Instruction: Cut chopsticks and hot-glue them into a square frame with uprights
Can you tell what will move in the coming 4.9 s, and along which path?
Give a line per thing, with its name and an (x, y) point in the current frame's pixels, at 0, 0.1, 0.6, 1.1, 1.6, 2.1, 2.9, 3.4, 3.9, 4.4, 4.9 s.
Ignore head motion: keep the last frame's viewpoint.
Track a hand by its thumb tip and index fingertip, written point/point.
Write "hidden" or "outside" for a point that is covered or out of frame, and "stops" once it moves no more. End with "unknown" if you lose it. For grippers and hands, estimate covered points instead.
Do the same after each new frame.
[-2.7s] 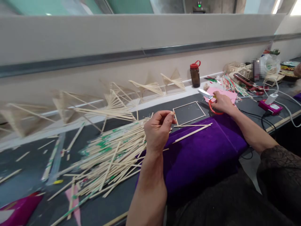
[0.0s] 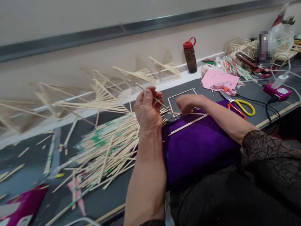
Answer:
wooden chopstick: (155, 99) (162, 101) (160, 97) (170, 102) (164, 102) (169, 102) (162, 102) (164, 102) (170, 101) (173, 103) (171, 95)
wooden chopstick: hidden (195, 108) (173, 102) (173, 99) (164, 73) (172, 79) (177, 89) (177, 93) (174, 100) (175, 103) (171, 95)
left hand: (149, 87)/(154, 88) (158, 89)/(163, 91) (165, 94)/(168, 98) (174, 101)/(175, 101) (169, 97)/(170, 98) (175, 99)/(176, 100) (160, 90)/(164, 92) (164, 91)/(168, 93) (175, 97)/(178, 102) (177, 99)/(182, 104) (176, 97)/(179, 96)

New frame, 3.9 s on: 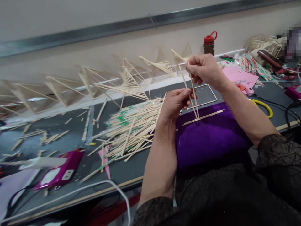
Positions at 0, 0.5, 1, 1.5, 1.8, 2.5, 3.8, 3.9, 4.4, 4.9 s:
wooden chopstick: (188, 93) (191, 94) (190, 87) (194, 86) (193, 88) (185, 85) (187, 86) (185, 86) (182, 88) (183, 91)
wooden chopstick: (194, 91) (195, 95) (192, 87) (196, 86) (194, 88) (186, 85) (188, 86) (186, 86) (183, 88) (184, 91)
left hand: (194, 89)/(195, 95) (196, 91)/(199, 97) (194, 89)/(197, 90) (196, 89)/(198, 90) (196, 97)/(198, 95) (194, 94)/(194, 94) (196, 95)/(195, 94) (195, 94)/(195, 93) (193, 93)/(191, 94) (190, 94)/(190, 93)
right hand: (183, 68)/(188, 73) (181, 72)/(183, 75) (180, 65)/(182, 72) (186, 68)/(187, 75) (185, 71)/(184, 76) (240, 81)/(237, 82) (246, 89)/(250, 91) (246, 88)/(250, 92) (203, 90)/(203, 93) (199, 97)/(199, 102)

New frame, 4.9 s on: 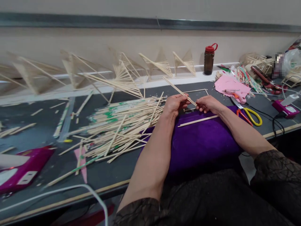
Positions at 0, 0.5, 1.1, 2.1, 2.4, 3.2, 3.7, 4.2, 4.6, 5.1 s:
wooden chopstick: (182, 93) (180, 90) (180, 89) (183, 90) (184, 88) (182, 89) (181, 88) (181, 87) (174, 85) (158, 84)
wooden chopstick: (182, 93) (181, 90) (181, 88) (184, 89) (185, 88) (183, 89) (182, 88) (182, 87) (175, 85) (159, 83)
pink hot glue gun: (236, 95) (236, 95) (236, 95) (236, 95) (236, 95) (235, 94) (240, 71) (229, 62) (198, 58) (196, 78)
left hand: (188, 97)/(188, 96) (189, 96)/(189, 95) (190, 95)/(190, 95) (190, 94)/(190, 95) (192, 95)/(191, 96) (190, 94)/(189, 94) (189, 93)/(188, 93) (188, 92)/(187, 93) (182, 90)/(182, 90) (166, 85)/(166, 85)
right hand: (196, 101)/(196, 106) (194, 104)/(195, 105) (192, 105)/(193, 107) (191, 104)/(194, 108) (192, 106)/(194, 110) (237, 99)/(241, 102) (242, 80)/(244, 77) (228, 72)/(230, 69) (198, 67)/(195, 69) (195, 88)/(191, 84)

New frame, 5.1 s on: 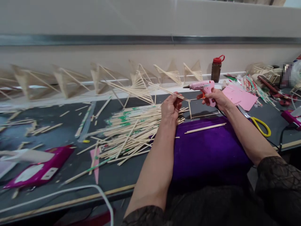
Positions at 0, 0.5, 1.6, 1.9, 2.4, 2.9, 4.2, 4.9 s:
wooden chopstick: (169, 92) (165, 92) (164, 92) (164, 93) (164, 92) (163, 92) (162, 95) (162, 96)
wooden chopstick: (170, 92) (166, 92) (165, 92) (165, 92) (165, 92) (164, 92) (163, 95) (163, 95)
pink hot glue gun: (204, 87) (203, 96) stops
left hand: (176, 94)/(177, 94) (171, 93)/(172, 92) (172, 92)/(171, 94) (171, 93)/(171, 94) (172, 92)/(171, 94) (171, 93)/(171, 94) stops
right hand: (203, 96)/(199, 93) (201, 96)/(202, 101) (198, 96)/(205, 104) (198, 97)/(206, 104) (197, 99)/(204, 105) (199, 98)/(207, 105) (199, 96)/(208, 105) (200, 95)/(208, 104)

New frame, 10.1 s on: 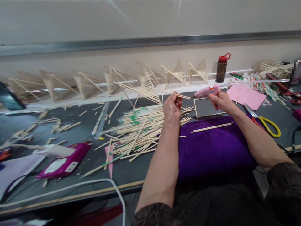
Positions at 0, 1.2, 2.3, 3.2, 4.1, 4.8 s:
wooden chopstick: (169, 93) (171, 93) (170, 93) (171, 93) (171, 92) (176, 88)
wooden chopstick: (170, 92) (171, 92) (170, 92) (172, 92) (172, 92) (176, 87)
pink hot glue gun: (209, 92) (209, 92) (209, 93) (209, 92) (217, 84) (246, 84)
left hand: (176, 93)/(176, 92) (178, 93)/(178, 93) (176, 94)/(176, 93) (177, 93)/(178, 93) (178, 94)/(178, 93) (184, 92)/(184, 91)
right hand: (205, 95)/(214, 104) (205, 95)/(214, 104) (206, 96)/(214, 104) (207, 91)/(211, 102) (217, 101)/(215, 91) (244, 94)/(247, 92)

